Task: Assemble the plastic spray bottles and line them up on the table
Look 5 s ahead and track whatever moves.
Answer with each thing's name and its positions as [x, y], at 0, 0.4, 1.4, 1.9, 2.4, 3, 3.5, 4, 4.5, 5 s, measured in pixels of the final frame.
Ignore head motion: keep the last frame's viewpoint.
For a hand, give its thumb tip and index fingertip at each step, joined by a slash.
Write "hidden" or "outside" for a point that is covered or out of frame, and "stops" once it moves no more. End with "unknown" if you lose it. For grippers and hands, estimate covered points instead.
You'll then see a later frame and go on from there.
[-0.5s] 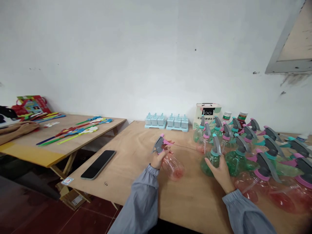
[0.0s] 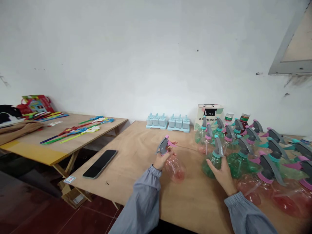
pink spray bottle: [173, 163] [170, 161] [149, 145] hidden hidden [146, 126] stops
green spray bottle: [214, 161] [213, 162] [212, 162] [210, 165] [206, 164] [182, 164] [179, 171] [181, 173] [182, 170] [182, 170]
pink spray bottle: [206, 143] [206, 143] [206, 143] [206, 143] [206, 143] [206, 143] [207, 148] [208, 160] stops
left hand: [174, 151]/[174, 148] [174, 150]/[171, 151] [154, 152]/[147, 142] unknown
right hand: [208, 159]/[215, 154] [208, 159]/[214, 154] [207, 160]/[212, 154] [206, 165]/[212, 156] [203, 168]/[208, 158] [197, 161]/[203, 151] [200, 152]/[212, 144] [203, 164]/[214, 154] stops

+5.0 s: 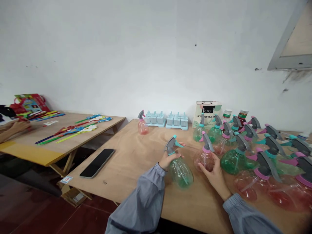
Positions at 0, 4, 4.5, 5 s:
green spray bottle: [179, 168] [135, 131] stops
pink spray bottle: [205, 158] [205, 160] [192, 163] [179, 164]
left hand: [181, 154]/[181, 146] [139, 131]/[130, 127] [194, 169]/[186, 143] [182, 153]/[180, 143]
right hand: [199, 163]/[210, 152] [198, 165]/[210, 153] [186, 172]/[195, 157] [195, 132]/[206, 129]

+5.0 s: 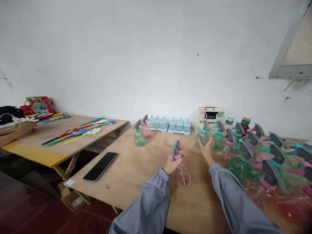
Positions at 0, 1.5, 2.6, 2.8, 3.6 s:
pink spray bottle: [182, 170] [183, 173] [184, 173] [172, 168] [144, 156]
green spray bottle: [204, 136] [206, 164] stops
right hand: [198, 138]/[209, 135] [201, 169]/[211, 159] stops

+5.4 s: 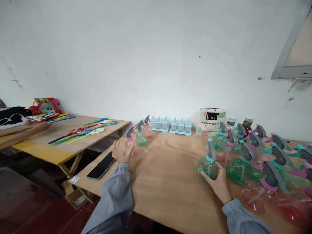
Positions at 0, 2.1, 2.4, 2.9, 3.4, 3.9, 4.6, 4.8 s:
green spray bottle: [208, 166] [184, 171] [184, 172] [185, 173] stops
pink spray bottle: [260, 192] [214, 163] [216, 164] [216, 166] stops
right hand: [203, 172]/[214, 162] [208, 166]/[216, 156] [210, 169]/[219, 158] [210, 169]/[219, 158] [208, 170]/[217, 158] stops

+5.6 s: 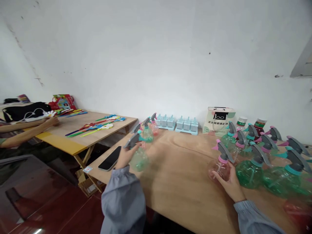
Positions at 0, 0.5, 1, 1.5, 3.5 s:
green spray bottle: [138, 155] [125, 153] [127, 150] stops
pink spray bottle: [220, 167] [220, 168] [220, 167] [219, 167] [190, 166]
green spray bottle: [251, 170] [251, 170] [251, 170] [251, 170] [225, 166]
left hand: [142, 144]/[139, 142] [128, 141]/[126, 139] [131, 138]/[127, 137] [114, 145]/[104, 140] [191, 151]/[189, 146]
right hand: [213, 171]/[223, 159] [213, 171]/[223, 159] [213, 171]/[223, 159] [212, 171]/[223, 159] [218, 170]/[234, 161]

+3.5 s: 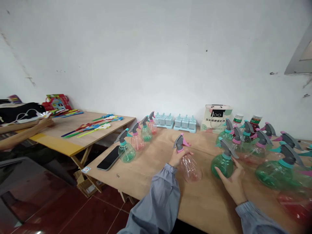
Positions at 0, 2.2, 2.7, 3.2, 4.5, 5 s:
pink spray bottle: [189, 164] [167, 144] hidden hidden [165, 125] [165, 125]
green spray bottle: [223, 162] [220, 163] [220, 163] [220, 163] [196, 158] [190, 163]
left hand: [189, 149]/[187, 144] [172, 139]/[169, 137] unknown
right hand: [216, 166]/[231, 157] [214, 168]/[228, 158] [214, 168]/[228, 158] [214, 169]/[228, 159] [199, 169]/[203, 156] [224, 150]/[242, 145]

